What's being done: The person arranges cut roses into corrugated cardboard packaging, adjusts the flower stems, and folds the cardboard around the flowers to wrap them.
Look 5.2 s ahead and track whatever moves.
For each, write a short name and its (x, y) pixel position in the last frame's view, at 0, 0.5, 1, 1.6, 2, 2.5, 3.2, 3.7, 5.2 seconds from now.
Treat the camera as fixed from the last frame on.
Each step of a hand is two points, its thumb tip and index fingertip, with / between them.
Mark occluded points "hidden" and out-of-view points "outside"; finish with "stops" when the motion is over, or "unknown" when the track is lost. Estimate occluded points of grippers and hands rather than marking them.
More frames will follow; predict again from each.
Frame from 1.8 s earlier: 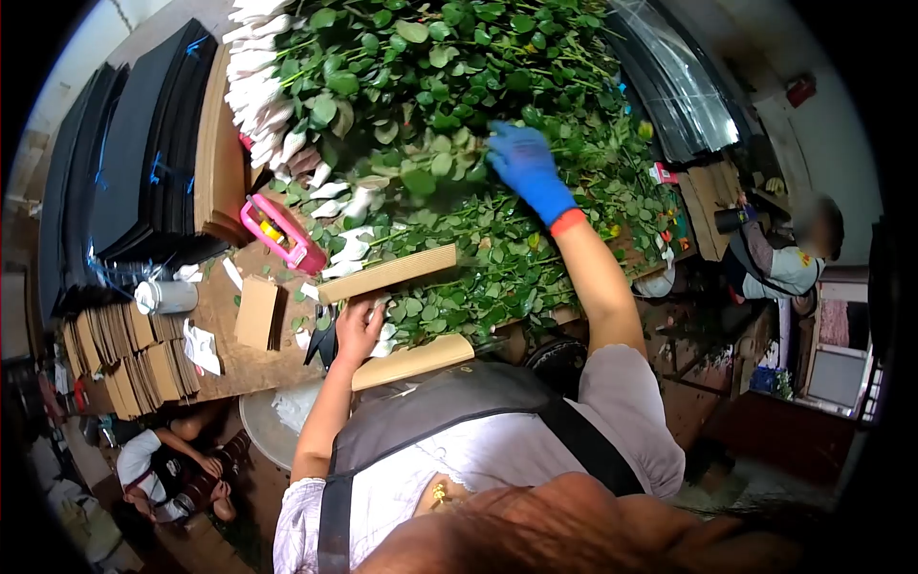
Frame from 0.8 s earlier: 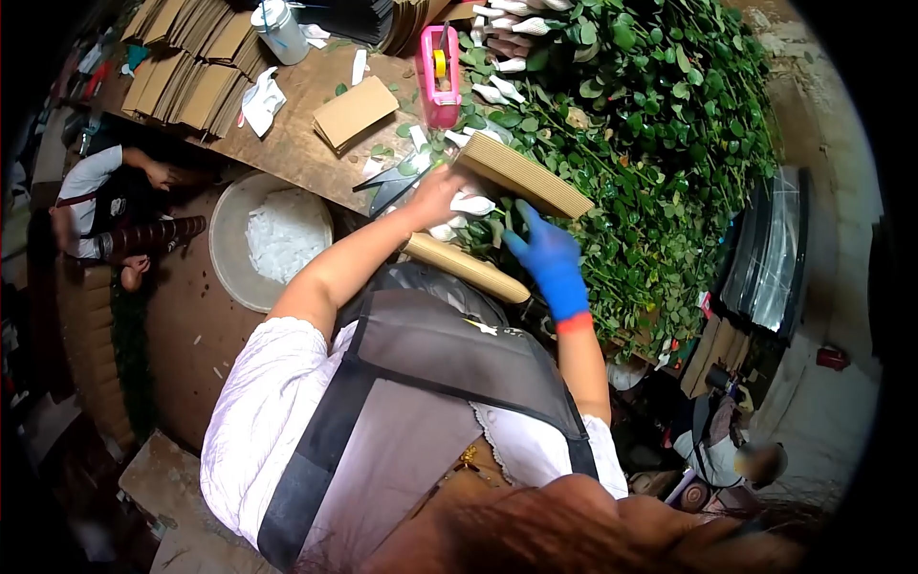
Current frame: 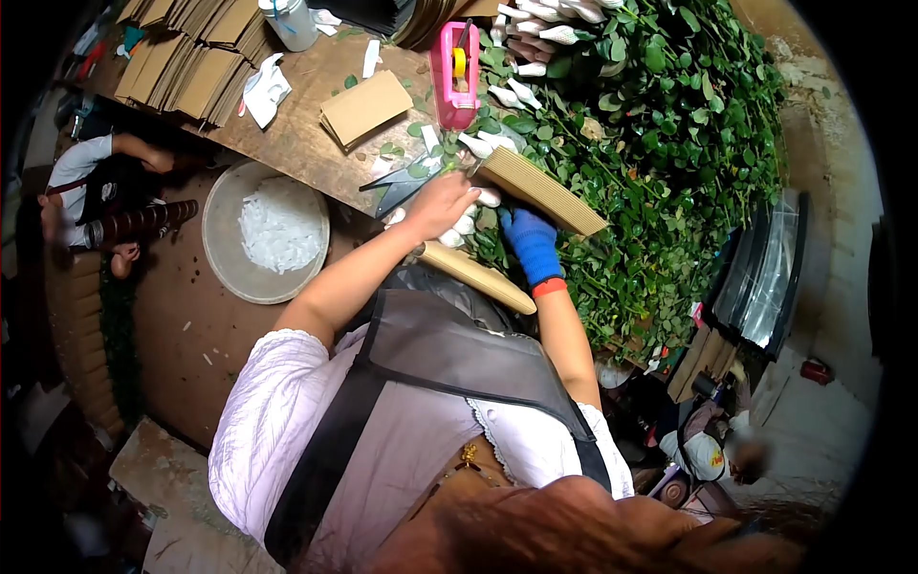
leafy rose stem with pale bud: (514, 215) (506, 220) (499, 221) (494, 224) (493, 221) (493, 221) (492, 219) (491, 225) (495, 227)
left hand: (473, 189)/(463, 195) (466, 177)/(461, 177) (470, 198)/(453, 208) (458, 213)/(447, 209) (448, 228)/(432, 211) (437, 205)/(431, 214) (455, 237)/(454, 183) (446, 243)/(457, 187) (466, 218)/(464, 200)
right hand: (498, 213)/(513, 199) (497, 211)/(510, 197) (486, 224)/(509, 204) (479, 237)/(508, 206) (483, 245)/(493, 232) (465, 250)/(475, 243) (456, 239)/(459, 231) (478, 232)/(480, 231) (487, 227)/(499, 205)

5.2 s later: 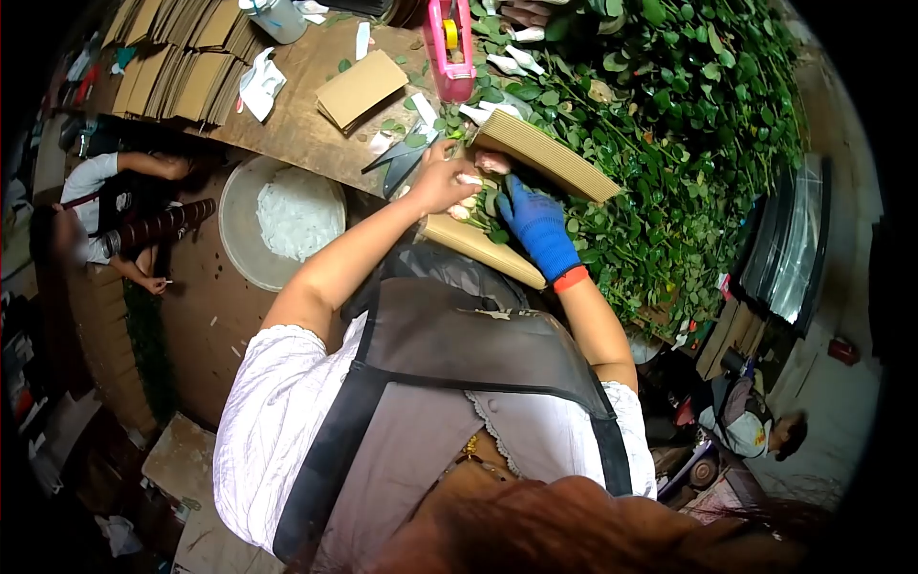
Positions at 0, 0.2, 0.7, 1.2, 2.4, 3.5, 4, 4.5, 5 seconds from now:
leafy rose stem with pale bud: (505, 198) (502, 195) (499, 195) (503, 192) (501, 189) (496, 198) (497, 192) (500, 221) (500, 221)
large corrugated cardboard sheet: hidden hidden hidden hidden hidden hidden outside (560, 29) (642, 146)
left hand: (474, 191)/(471, 173) (476, 190)/(471, 173) (477, 189)/(462, 144) (482, 178)/(470, 155) (472, 171)/(460, 146) outside outside (530, 100)/(565, 47) (459, 213)/(473, 172)
right hand: (497, 199)/(508, 176) (492, 184)/(507, 180) (490, 179)/(499, 177) (490, 190)/(500, 185) (516, 193)/(519, 171) (480, 219)/(492, 193) (470, 204)/(482, 195) (637, 162)/(560, 110) (617, 221)/(620, 207)

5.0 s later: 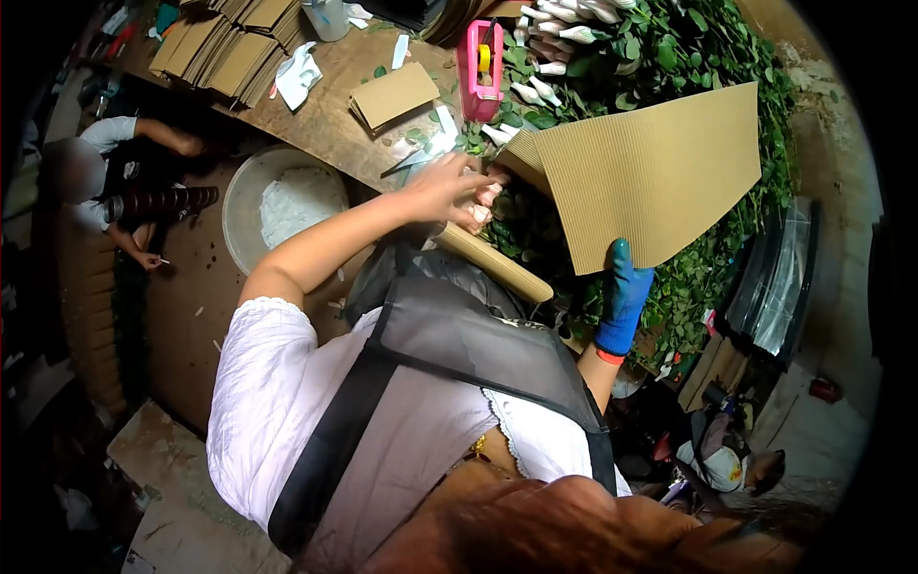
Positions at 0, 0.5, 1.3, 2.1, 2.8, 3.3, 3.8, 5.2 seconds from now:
large corrugated cardboard sheet: (645, 175) (623, 161) (578, 162) (540, 169) (553, 167) (549, 174) stops
small rectangular cardboard piece: (394, 93) (394, 93) (394, 93) (394, 93) (409, 131) (491, 214) (487, 215) (482, 209)
left hand: (474, 222)/(491, 185) (468, 210)/(476, 195) (497, 217)/(523, 206) (489, 228)/(508, 207) (502, 220)/(518, 205) (474, 214)/(492, 199) (489, 206)/(498, 200) (487, 227)/(519, 198)
right hand: (619, 240)/(621, 228) (571, 252)/(577, 235) (530, 234)/(540, 243) (520, 179)/(535, 151) (428, 147)/(425, 127) (501, 214)/(507, 233) (500, 211)/(515, 223) (629, 178)/(651, 162)

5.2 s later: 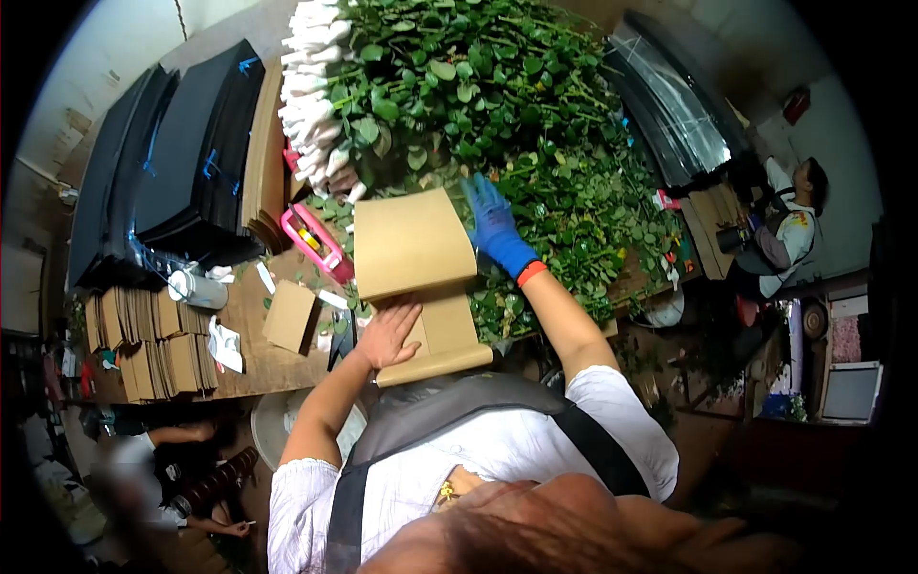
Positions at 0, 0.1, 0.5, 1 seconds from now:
leafy rose stem with white-sleeved bud: hidden hidden (418, 117) (417, 154)
left hand: (416, 344)/(416, 306) (416, 344)/(417, 306) (414, 339)/(418, 309) (404, 346)/(406, 332)
right hand: (466, 210)/(466, 181) (450, 211)/(449, 178) (472, 125)/(468, 108) (487, 166)/(486, 161)

